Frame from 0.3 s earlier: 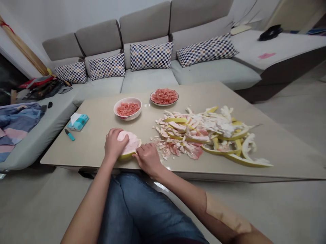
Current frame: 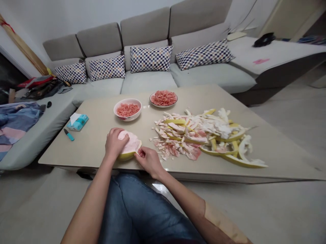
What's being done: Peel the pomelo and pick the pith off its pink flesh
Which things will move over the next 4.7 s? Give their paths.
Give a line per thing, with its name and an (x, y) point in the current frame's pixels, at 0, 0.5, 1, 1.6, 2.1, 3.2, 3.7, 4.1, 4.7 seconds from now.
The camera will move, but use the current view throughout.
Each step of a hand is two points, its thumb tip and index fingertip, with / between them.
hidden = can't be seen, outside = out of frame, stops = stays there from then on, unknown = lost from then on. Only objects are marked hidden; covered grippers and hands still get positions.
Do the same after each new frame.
partly peeled pomelo: (128, 145) (125, 145) (125, 145) (125, 145) (126, 145) (126, 145) (126, 144) (126, 145) (123, 152)
left hand: (126, 135)/(125, 131) (122, 133)/(121, 131) (122, 133)/(121, 131) (121, 133)/(121, 130) (122, 133)/(122, 131) (122, 133)/(122, 131) (123, 133)/(123, 131) (122, 134)/(122, 131) (115, 144)/(116, 138)
right hand: (137, 154)/(139, 157) (150, 168)/(149, 172) (155, 148)/(151, 142) (137, 151)/(137, 152) (139, 162)/(139, 166) (129, 154)/(132, 150) (129, 155)/(132, 152) (124, 155)/(129, 154) (130, 159)/(132, 149)

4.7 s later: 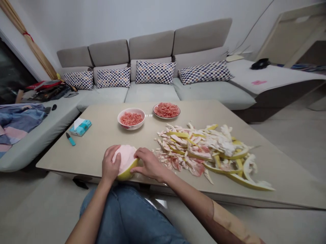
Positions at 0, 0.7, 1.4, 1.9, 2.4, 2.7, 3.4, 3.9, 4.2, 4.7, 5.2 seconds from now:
long curved strip of pomelo rind: hidden hidden hidden hidden hidden hidden hidden hidden (133, 169) (131, 174) (128, 178)
left hand: (118, 152)/(120, 147) (119, 152)/(121, 147) (117, 151)/(121, 147) (118, 151)/(121, 146) (118, 151)/(122, 146) (118, 150)/(121, 145) (126, 149)/(130, 145) stops
right hand: (132, 170)/(135, 159) (127, 172)/(133, 165) (128, 173)/(131, 168) (126, 172)/(130, 167) (126, 174)/(128, 171) (125, 171)/(127, 168) (134, 166)/(136, 162) (131, 169)/(134, 165) (132, 171)/(132, 169) (129, 171)/(131, 170) (129, 179)/(129, 181)

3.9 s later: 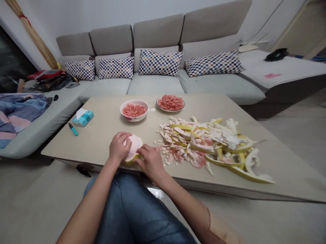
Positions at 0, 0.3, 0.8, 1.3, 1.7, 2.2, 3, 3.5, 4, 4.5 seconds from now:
long curved strip of pomelo rind: hidden (136, 159) (133, 163) (131, 167) hidden hidden (198, 143) stops
right hand: (134, 159)/(136, 154) (134, 160)/(134, 159) (131, 161)/(133, 159) (132, 168)/(131, 169) (130, 160)/(131, 160) (124, 182)/(124, 186) (138, 161)/(140, 147) (132, 171)/(136, 158) (142, 155)/(142, 145) (132, 162)/(135, 154)

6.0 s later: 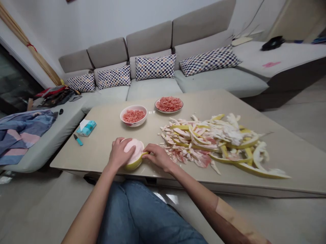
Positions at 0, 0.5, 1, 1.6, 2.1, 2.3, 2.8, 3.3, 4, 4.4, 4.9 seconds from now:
right hand: (142, 156)/(143, 155) (147, 147)/(141, 144) (143, 155)/(143, 147) (142, 157)/(143, 151) (141, 159)/(144, 154) (141, 161)/(143, 154) (140, 161)/(142, 157) (138, 164)/(141, 160) (138, 166)/(139, 162) (136, 165)/(137, 162) (140, 161)/(141, 159)

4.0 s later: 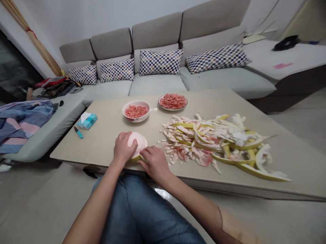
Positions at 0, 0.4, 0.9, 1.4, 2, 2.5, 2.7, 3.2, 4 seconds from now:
partly peeled pomelo: (135, 146) (136, 147) (137, 147) (138, 147) (137, 147) (137, 148) (137, 148) (136, 147) (129, 150)
left hand: (134, 140)/(132, 133) (134, 141)/(132, 134) (135, 141)/(130, 134) (135, 139)/(135, 133) (134, 139)/(134, 133) (134, 139)/(134, 133) (134, 139)/(133, 133) (133, 138)/(134, 133) (126, 141)/(128, 137)
right hand: (139, 161)/(141, 157) (137, 160)/(138, 157) (142, 156)/(143, 154) (140, 158)/(142, 157) (135, 162)/(134, 163) (168, 145)/(166, 144) (170, 143)/(170, 135) (141, 159)/(143, 153) (140, 155)/(140, 145)

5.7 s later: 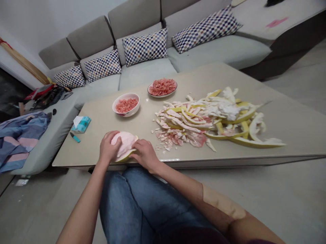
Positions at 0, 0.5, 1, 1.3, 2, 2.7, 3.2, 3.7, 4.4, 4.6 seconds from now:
right hand: (130, 157)/(131, 151) (127, 159)/(129, 155) (136, 150)/(136, 146) (133, 157)/(133, 147) (131, 154)/(134, 150) (133, 154)/(136, 148) (134, 156)/(135, 150) (131, 157)/(133, 154) (136, 153)/(138, 145) (136, 151)/(139, 148)

